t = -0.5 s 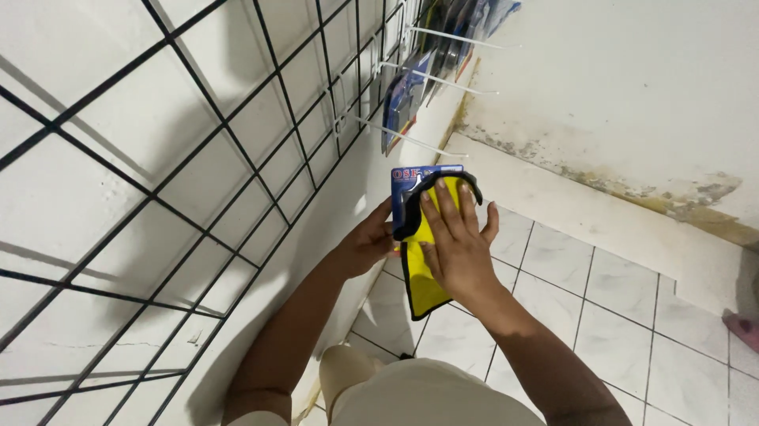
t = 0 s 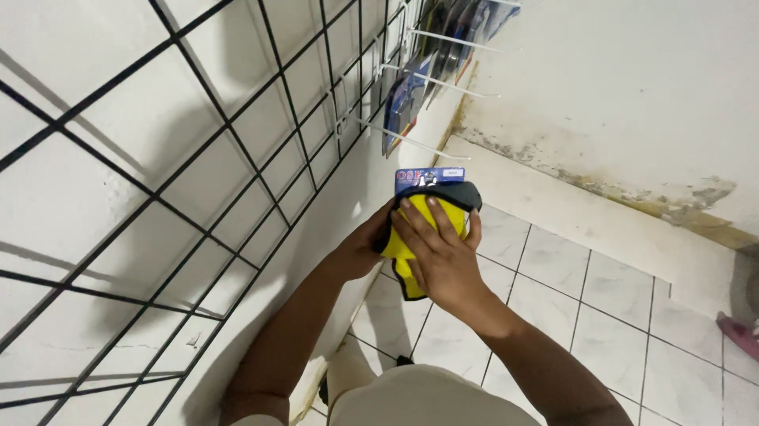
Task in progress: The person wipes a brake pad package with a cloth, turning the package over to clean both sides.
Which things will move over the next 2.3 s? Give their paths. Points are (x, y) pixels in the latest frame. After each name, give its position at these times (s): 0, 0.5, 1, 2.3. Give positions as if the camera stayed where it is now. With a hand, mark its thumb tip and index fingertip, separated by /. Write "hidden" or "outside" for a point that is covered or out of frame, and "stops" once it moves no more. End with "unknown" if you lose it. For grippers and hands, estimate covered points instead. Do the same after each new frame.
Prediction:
yellow cloth with black trim: (421, 234) (425, 247) (443, 247) (454, 256)
blue brake pad package: (425, 185) hidden hidden (429, 230)
left hand: (392, 252)/(399, 197) (398, 247)/(410, 201) (406, 259)/(425, 219) (410, 254)/(425, 217)
right hand: (405, 252)/(392, 217) (422, 201)/(427, 163) (431, 214)/(445, 204) (467, 215)/(463, 202)

